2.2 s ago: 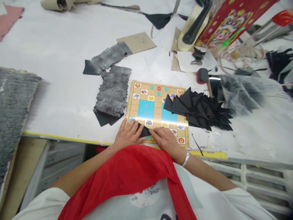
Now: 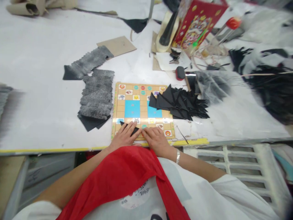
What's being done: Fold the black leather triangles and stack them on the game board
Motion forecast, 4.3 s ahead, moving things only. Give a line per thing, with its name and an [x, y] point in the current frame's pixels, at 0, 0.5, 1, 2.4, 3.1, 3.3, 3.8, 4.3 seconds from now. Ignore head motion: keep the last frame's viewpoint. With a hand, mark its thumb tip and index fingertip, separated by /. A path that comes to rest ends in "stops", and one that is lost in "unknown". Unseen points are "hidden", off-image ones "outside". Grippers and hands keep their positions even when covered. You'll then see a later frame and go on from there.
black leather triangle: [133, 130] [133, 132] [130, 131] [150, 101] stops
black leather triangle: hidden hidden hidden [78, 120] [124, 128] stops
right hand: [143, 140]/[139, 133] [152, 144]/[144, 140] [139, 130]/[141, 127] [84, 119]/[85, 122] [128, 136]/[130, 133] [126, 127]/[128, 125] [126, 125]/[126, 124] [127, 131]/[124, 126]

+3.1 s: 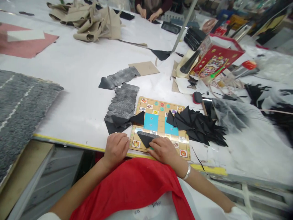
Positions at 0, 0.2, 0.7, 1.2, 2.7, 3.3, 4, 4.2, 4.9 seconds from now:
black leather triangle: [146, 139] [147, 139] [146, 137] [145, 139] [152, 141] [150, 140] [152, 141] [151, 142] [148, 140]
left hand: [127, 140]/[128, 138] [139, 143]/[141, 140] [140, 143]/[142, 139] [143, 145]/[142, 133] [149, 150]/[146, 136] [148, 152]/[152, 141] [150, 153]/[149, 138] [149, 149]/[143, 133] [153, 153]/[155, 141]
right hand: [149, 147]/[150, 145] [149, 138]/[149, 136] [147, 136]/[146, 135] [147, 142]/[144, 136] [158, 146]/[153, 141] [161, 148]/[155, 144] [161, 150]/[156, 144] [161, 151]/[156, 144] [159, 151]/[155, 144]

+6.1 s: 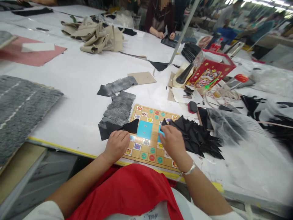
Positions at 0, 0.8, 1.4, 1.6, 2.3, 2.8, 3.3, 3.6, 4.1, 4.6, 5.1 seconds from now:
black leather triangle: [132, 126] [150, 124] [149, 147] [147, 149] [141, 146] [142, 146] [142, 146] [140, 145] [144, 145] [145, 146] [146, 146]
left hand: [129, 139]/[130, 137] [114, 137]/[109, 130] [143, 152]/[144, 147] [141, 150]/[143, 146] [139, 152]/[139, 144] [141, 151]/[140, 137] [141, 152]/[139, 138] [140, 146]/[137, 133] [141, 148]/[142, 137] [145, 152]/[143, 139] [146, 157]/[146, 141]
right hand: [161, 133]/[162, 127] [152, 124]/[153, 126] [152, 142]/[154, 135] [146, 143]/[149, 142] [143, 143]/[141, 140] [144, 144]/[140, 139] [144, 144]/[140, 139] [143, 144]/[140, 139] [151, 150]/[147, 145] [153, 151]/[149, 144] [155, 153]/[151, 147]

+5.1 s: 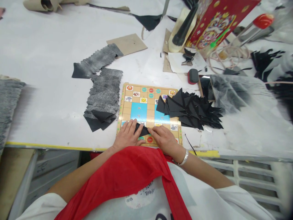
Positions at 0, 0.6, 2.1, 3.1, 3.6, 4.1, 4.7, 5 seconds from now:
black leather triangle: [142, 130] [141, 129] [141, 129] [142, 134] [156, 104] stops
black leather triangle: [102, 116] [102, 116] [102, 116] [102, 116] [102, 116] [96, 106] [136, 104] [134, 127]
left hand: [144, 140]/[142, 124] [147, 143]/[146, 127] [145, 144]/[145, 127] [145, 146]/[141, 127] [98, 130]/[98, 126] [97, 125]/[95, 126] [97, 126]/[94, 125] [121, 135]/[123, 130]
right hand: [152, 136]/[148, 130] [154, 137]/[150, 132] [155, 140]/[149, 132] [151, 133]/[152, 133] [142, 113]/[140, 106] [97, 106]/[102, 111] [139, 108]/[139, 107] [134, 135]/[138, 130]

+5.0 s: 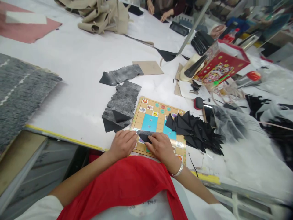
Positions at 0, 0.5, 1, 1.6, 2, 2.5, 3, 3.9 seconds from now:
black leather triangle: [145, 136] [145, 140] [145, 139] [144, 140] [143, 142] [143, 141] [142, 140] [146, 143]
left hand: [134, 141]/[137, 136] [140, 144]/[143, 138] [140, 145]/[142, 138] [141, 144]/[141, 132] [142, 144]/[142, 133] [142, 144]/[140, 133] [141, 144]/[138, 131] [145, 148]/[144, 136]
right hand: [145, 143]/[148, 140] [144, 135]/[146, 134] [147, 135]/[146, 135] [146, 138]/[144, 136] [144, 142]/[143, 139] [144, 142]/[144, 139] [143, 143]/[143, 139] [153, 146]/[149, 140]

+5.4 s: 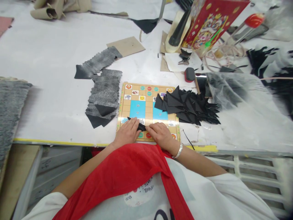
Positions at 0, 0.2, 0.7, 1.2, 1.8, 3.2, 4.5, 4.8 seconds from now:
left hand: [140, 130]/[140, 120] [141, 131]/[141, 121] [143, 137]/[144, 125] [143, 133]/[145, 126] [143, 136]/[147, 128] [144, 138]/[145, 124] [145, 139]/[143, 126] [141, 140]/[138, 125]
right hand: [149, 132]/[146, 129] [148, 132]/[146, 129] [149, 135]/[147, 131] [152, 134]/[149, 129] [153, 137]/[147, 132] [150, 135]/[145, 128] [154, 136]/[150, 132] [149, 126]/[149, 127]

